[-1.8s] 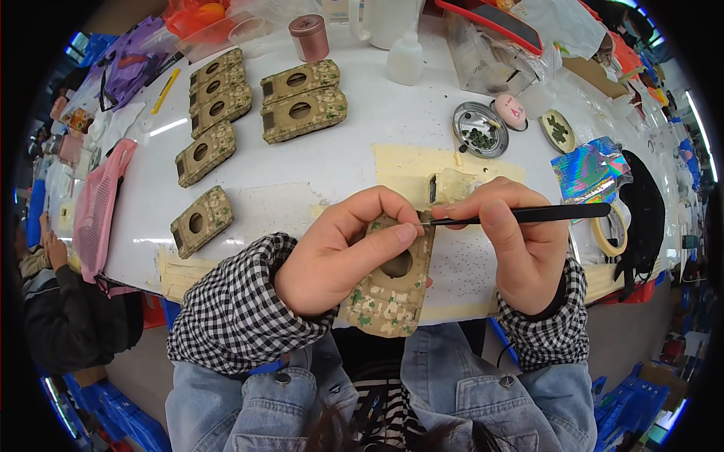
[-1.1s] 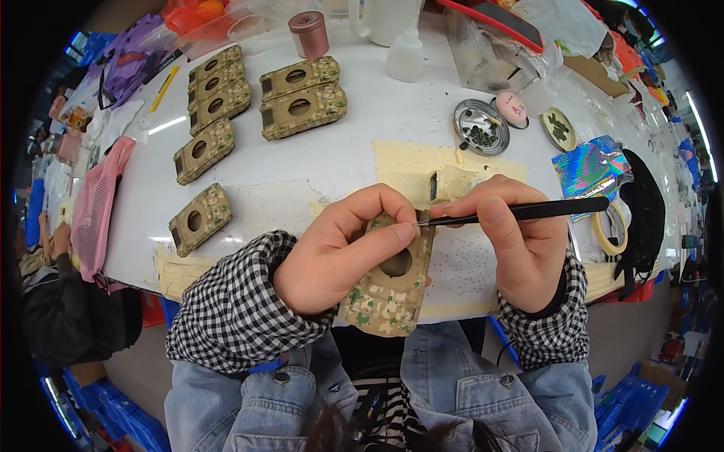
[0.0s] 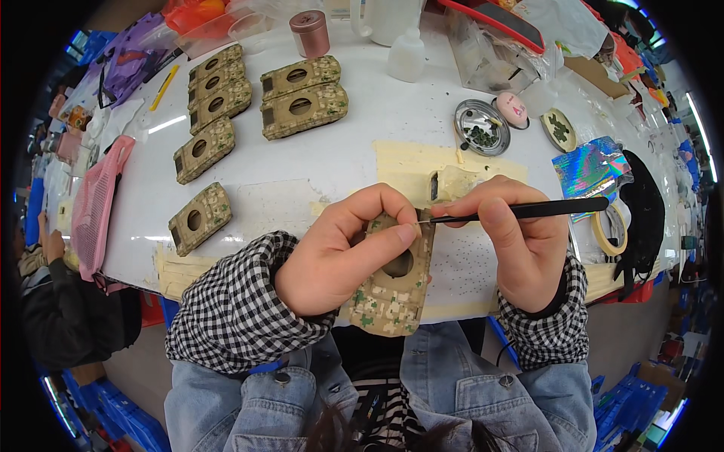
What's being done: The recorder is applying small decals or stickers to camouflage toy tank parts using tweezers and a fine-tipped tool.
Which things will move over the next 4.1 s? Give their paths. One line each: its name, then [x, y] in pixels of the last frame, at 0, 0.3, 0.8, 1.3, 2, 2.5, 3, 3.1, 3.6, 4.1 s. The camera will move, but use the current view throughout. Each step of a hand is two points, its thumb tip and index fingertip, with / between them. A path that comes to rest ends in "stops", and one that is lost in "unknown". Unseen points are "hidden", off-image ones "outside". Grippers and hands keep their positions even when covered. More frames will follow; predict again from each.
black tweezers: [516, 211] [515, 210] [509, 193] [513, 204] [513, 214] [509, 200] [505, 193] [513, 197] [513, 203] [509, 196]
right hand: [478, 207]/[456, 209] [480, 207]/[459, 206] [501, 177]/[460, 195] [488, 193]/[458, 204] [488, 204]/[458, 212] [490, 188]/[458, 200] [497, 177]/[459, 193] [493, 185]/[460, 196] [480, 201]/[457, 201] [493, 183]/[458, 196]

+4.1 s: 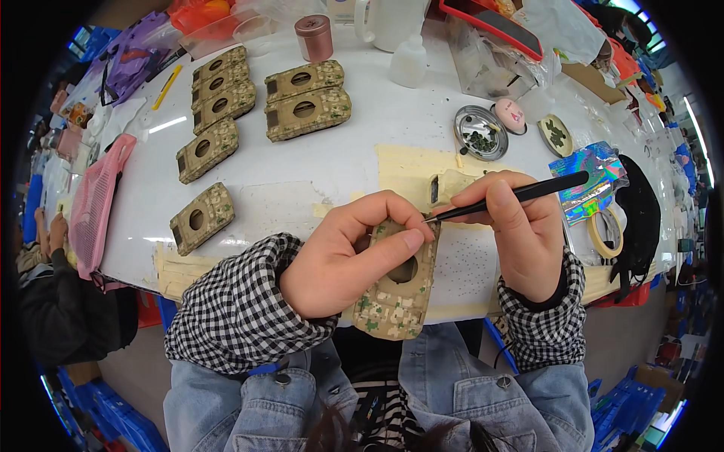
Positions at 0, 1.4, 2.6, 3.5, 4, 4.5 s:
camouflage toy tank hull: [397, 277] [395, 274] [391, 213] [400, 211] stops
black tweezers: [509, 198] [515, 228] [547, 262] [540, 230] [536, 233] [534, 237]
left hand: [414, 238]/[419, 240] [416, 231]/[423, 235] [375, 196]/[395, 142] [371, 172]/[397, 146] stops
right hand: [493, 186]/[460, 198] [475, 227]/[458, 215] [510, 266]/[487, 236] [470, 242]/[460, 221] [465, 246]/[458, 224] [461, 247]/[457, 226]

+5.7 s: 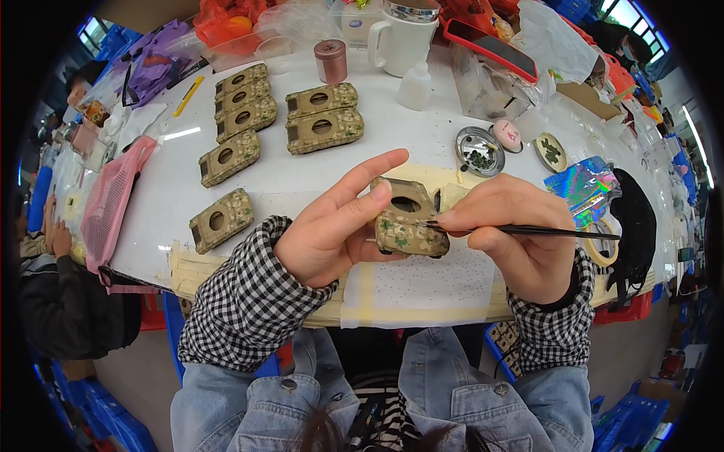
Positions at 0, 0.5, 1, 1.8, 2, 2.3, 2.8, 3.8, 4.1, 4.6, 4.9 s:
camouflage toy tank hull: hidden hidden [380, 238] [369, 257] [377, 264] [376, 266] [379, 273] [383, 267] [388, 266] [376, 265] [367, 183]
black tweezers: [523, 229] [522, 229] [546, 194] [489, 226] [482, 229] [475, 223] [495, 227] [502, 225] [497, 225] [561, 198] [619, 185]
small wooden fine-tipped applicator: hidden hidden hidden hidden hidden hidden hidden hidden [454, 185] [507, 153] [571, 138]
right hand: [459, 240]/[455, 219] [461, 239]/[456, 219] [512, 181]/[503, 160] [452, 221]/[466, 205] [464, 227]/[467, 212] [462, 227]/[473, 217] [470, 231]/[485, 214] [463, 197]/[485, 204] [466, 198]/[488, 207] [522, 155]/[545, 170] [593, 140]/[609, 153]

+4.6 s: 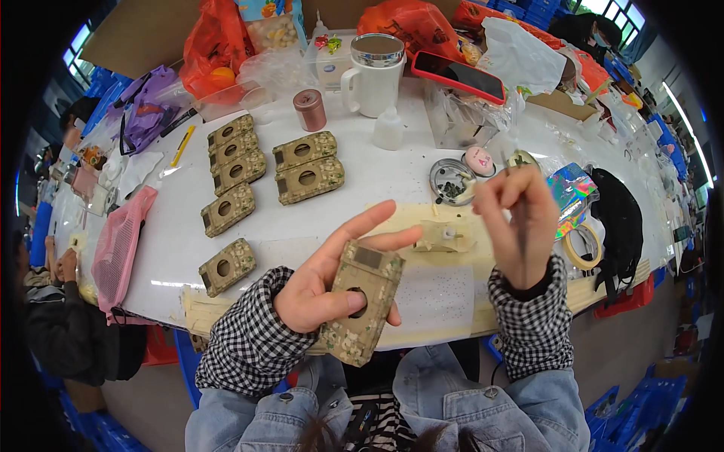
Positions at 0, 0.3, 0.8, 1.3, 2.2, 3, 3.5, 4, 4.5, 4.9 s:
camouflage toy tank hull: [359, 302] [348, 230] [346, 208] [350, 176] [379, 209] [386, 221] [401, 237] [401, 237] [402, 237] [392, 228]
black tweezers: [521, 224] [580, 201] [612, 246] [589, 266] [531, 260] [510, 251] [495, 249] [491, 246] [518, 244] [485, 247]
small wooden fine-tipped applicator: [468, 190] [529, 164] [581, 226] [567, 239] [504, 219] [474, 228] [455, 233] [452, 234] [487, 224] [458, 222]
left hand: [368, 300]/[382, 204] [331, 216]/[345, 177] [313, 200]/[334, 170] [307, 160]/[353, 154] [345, 188]/[383, 194] [350, 198]/[389, 199] [364, 208]/[403, 209] unknown
right hand: [482, 190]/[504, 200] [551, 163]/[569, 172] [592, 227]/[604, 232] [571, 248]/[583, 257] [513, 231]/[512, 221] [481, 231]/[488, 219] [464, 231]/[463, 224] [464, 229]/[459, 226] [494, 216]/[487, 214] [463, 224]/[472, 218]

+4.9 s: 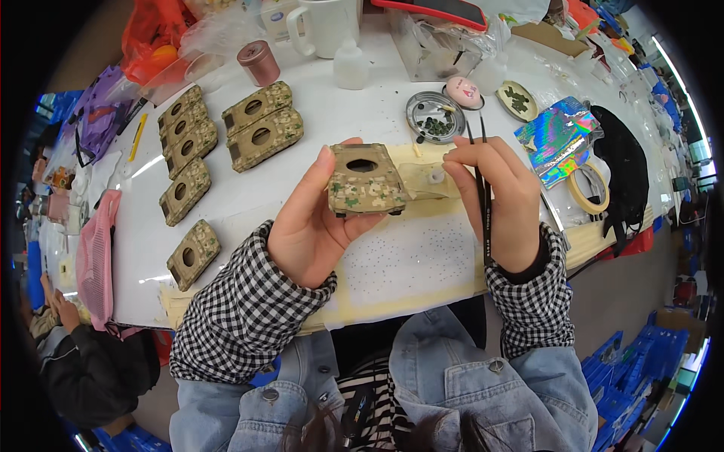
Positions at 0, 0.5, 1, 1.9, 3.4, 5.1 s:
black tweezers: [483, 192] [540, 233] [508, 222] [502, 224] [502, 223] [504, 219]
right hand: [453, 165]/[462, 157] [525, 230]/[521, 180] [480, 228]/[476, 227] [474, 229]/[472, 231] [475, 227]/[472, 231] [477, 222]/[473, 226]

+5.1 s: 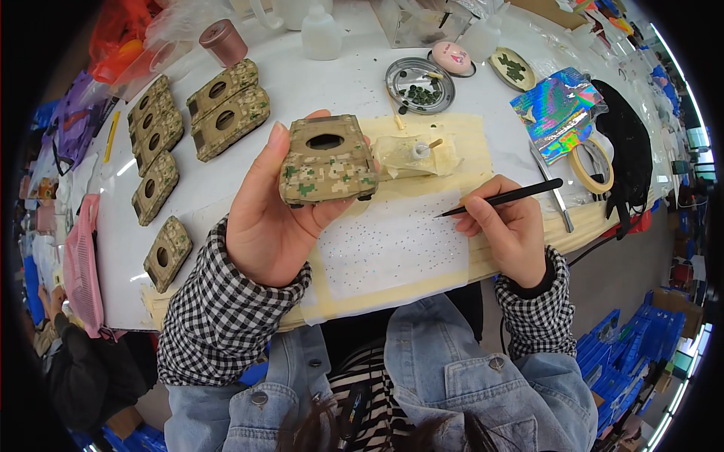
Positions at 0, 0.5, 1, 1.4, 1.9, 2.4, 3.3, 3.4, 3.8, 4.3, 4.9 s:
camouflage toy tank hull: [327, 158] hidden hidden hidden [327, 158] [339, 159] [348, 162] stops
black tweezers: [501, 198] [501, 200] [501, 200] [498, 200] [503, 197] [546, 125] [476, 121] [474, 122] [470, 124] [474, 129] [474, 129]
right hand: [470, 202]/[466, 206] [469, 203]/[466, 208] [469, 204]/[466, 209] [467, 206]/[464, 211] [475, 199]/[471, 204] [502, 114]/[491, 121] [440, 121]/[426, 132] [440, 121]/[431, 130] [439, 122]/[427, 129] [436, 133]/[426, 134] [437, 132]/[424, 131]

